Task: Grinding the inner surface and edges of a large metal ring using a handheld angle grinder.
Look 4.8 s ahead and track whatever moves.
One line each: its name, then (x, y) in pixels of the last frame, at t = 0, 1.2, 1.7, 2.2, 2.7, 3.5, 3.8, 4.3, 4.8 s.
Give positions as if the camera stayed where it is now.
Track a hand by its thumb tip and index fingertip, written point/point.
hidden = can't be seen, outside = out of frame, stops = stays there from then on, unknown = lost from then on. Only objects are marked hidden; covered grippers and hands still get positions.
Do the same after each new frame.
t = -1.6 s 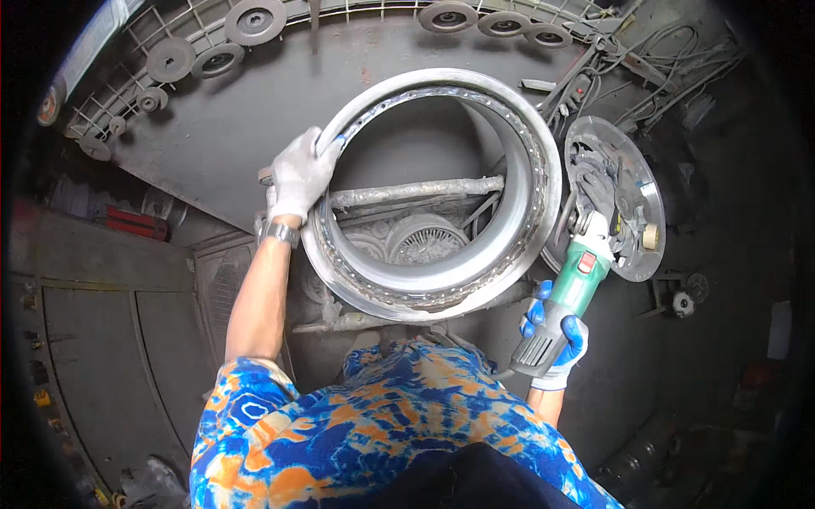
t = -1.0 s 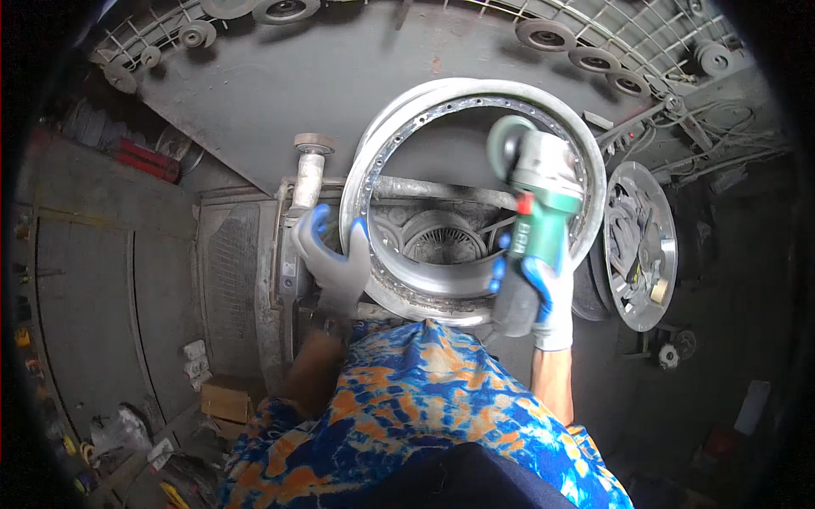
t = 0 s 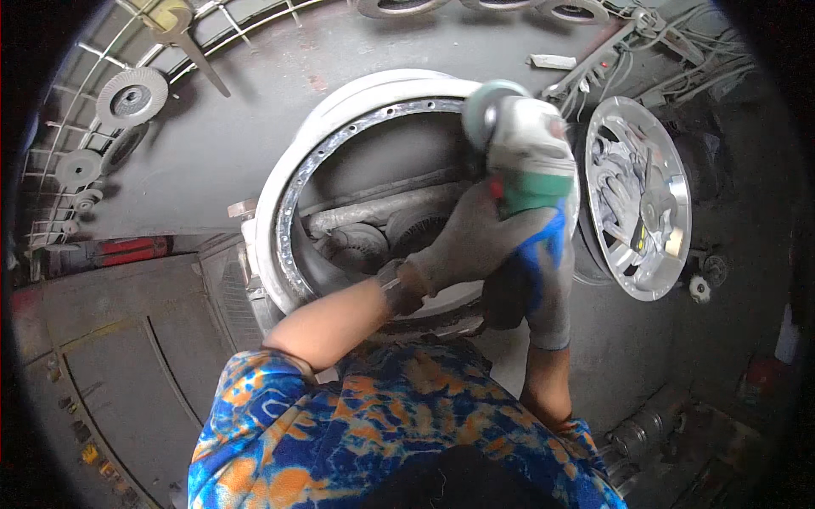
green and gray angle grinder: (525, 193) (516, 190) (302, 271) (603, 189) (330, 193) (591, 146) (625, 213) (388, 216) (389, 214)
left hand: (545, 218)/(543, 197) (527, 202)/(539, 180) (263, 251)/(300, 208) (617, 113)/(629, 159) (237, 153)/(316, 105) (561, 55)/(611, 95) (649, 157)/(648, 198) (322, 145)/(396, 128) (328, 166)/(371, 124)
right hand: (522, 231)/(535, 198) (519, 225)/(528, 177) (336, 334)/(307, 217) (660, 191)/(590, 162) (356, 193)/(342, 128) (653, 188)/(612, 142) (676, 237)/(629, 202) (413, 290)/(426, 119) (449, 288)/(420, 157)

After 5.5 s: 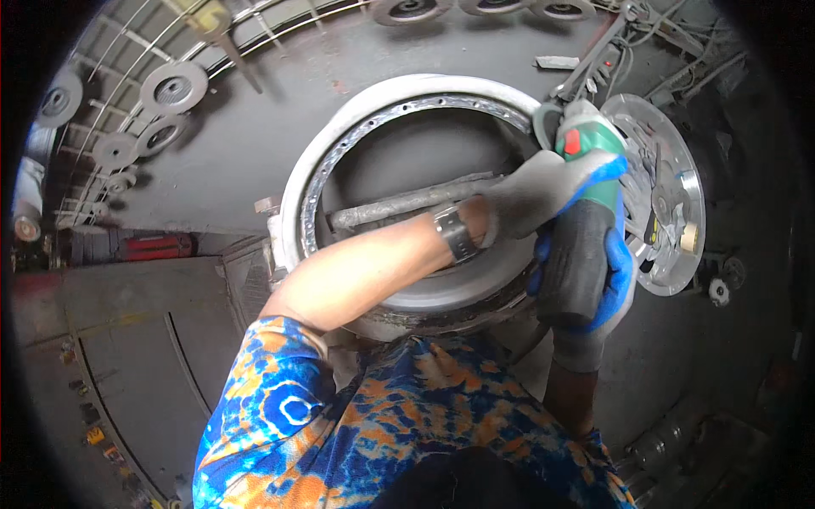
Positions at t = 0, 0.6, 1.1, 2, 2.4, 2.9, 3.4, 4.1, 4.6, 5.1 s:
green and gray angle grinder: (586, 201) (393, 209) (583, 207) (485, 184) (566, 213) (395, 209) (548, 205) (429, 200) (528, 196) (412, 199)
left hand: (607, 168)/(601, 180) (352, 192)/(402, 165) (587, 193)/(587, 190) (486, 182)/(496, 176) (580, 218)/(563, 215) (410, 218)/(413, 181) (563, 221)/(571, 204) (442, 209)/(438, 169) (536, 209)/(536, 197) (423, 211)/(421, 169)
right hand: (618, 233)/(566, 207) (437, 276)/(422, 177) (598, 265)/(564, 234) (510, 249)/(514, 174) (560, 260)/(544, 232) (424, 261)/(433, 173) (522, 260)/(548, 227) (454, 248)/(471, 166) (503, 245)/(541, 201) (439, 257)/(450, 176)

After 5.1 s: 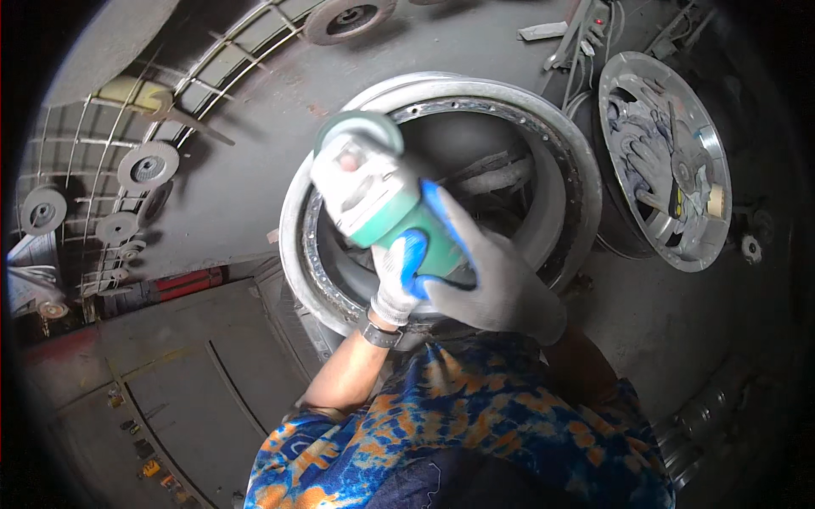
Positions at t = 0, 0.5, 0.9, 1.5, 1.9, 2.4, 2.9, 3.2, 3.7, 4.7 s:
green and gray angle grinder: (401, 227) (576, 219) (621, 281) (629, 353) (632, 340) (410, 261) (390, 238) (533, 179) (400, 229) (514, 192)
large metal wheel rim ring: (439, 211) (439, 211) (439, 211) (449, 206) (455, 200) (440, 208) stops
left hand: (414, 238)/(409, 188) (596, 235)/(587, 224) (414, 226)/(404, 203) (318, 186)/(298, 189) (347, 295)/(346, 297) (364, 321)/(346, 299) (402, 237)/(409, 210) (550, 196)/(554, 171) (415, 224)/(411, 189) (520, 202)/(521, 178)
right hand: (436, 285)/(438, 193) (566, 266)/(565, 237) (594, 332)/(593, 283) (617, 379)/(620, 336) (608, 378)/(629, 314) (414, 308)/(419, 203) (401, 288)/(403, 196) (524, 220)/(540, 173) (428, 275)/(423, 185) (515, 242)/(532, 178)

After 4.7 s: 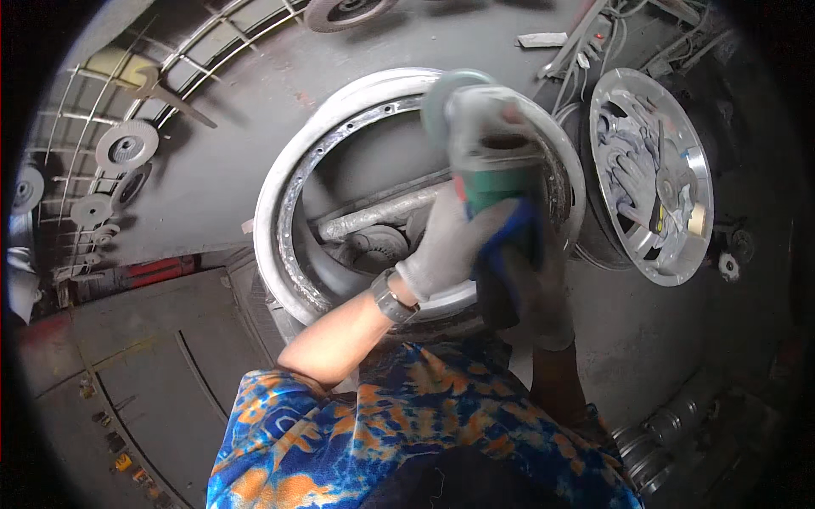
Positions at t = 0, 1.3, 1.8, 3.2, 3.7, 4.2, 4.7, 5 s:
green and gray angle grinder: (499, 197) (529, 197) (556, 212) (616, 170) (265, 283) (415, 168) (620, 210) (554, 184)
left hand: (506, 208)/(508, 184) (542, 216)/(541, 189) (584, 215)/(588, 210) (623, 87)/(638, 137) (233, 248)/(266, 189) (370, 113)/(391, 68) (647, 153)/(644, 187) (551, 109)/(581, 135)
right hand: (498, 248)/(518, 184) (521, 248)/(553, 200) (584, 236)/(555, 189) (683, 185)/(608, 146) (253, 335)/(233, 230) (480, 203)/(428, 101) (670, 244)/(618, 197) (618, 223)/(536, 188)

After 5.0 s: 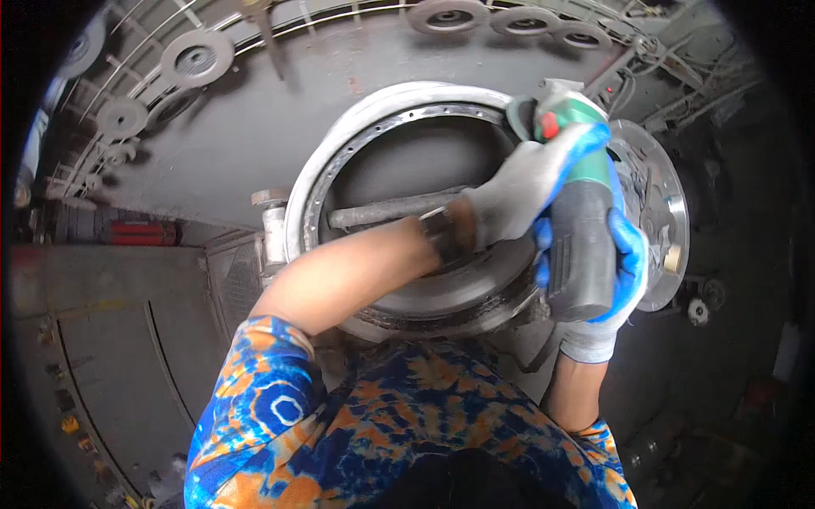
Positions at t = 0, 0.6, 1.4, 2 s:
green and gray angle grinder: (579, 185) (414, 206) (570, 208) (386, 234)
left hand: (586, 130)/(599, 156) (400, 192)/(414, 170) (591, 175)/(592, 198) (385, 232)/(393, 204)
right hand: (627, 211)/(565, 187) (447, 271)/(443, 165) (599, 254)/(565, 211) (416, 302)/(399, 207)

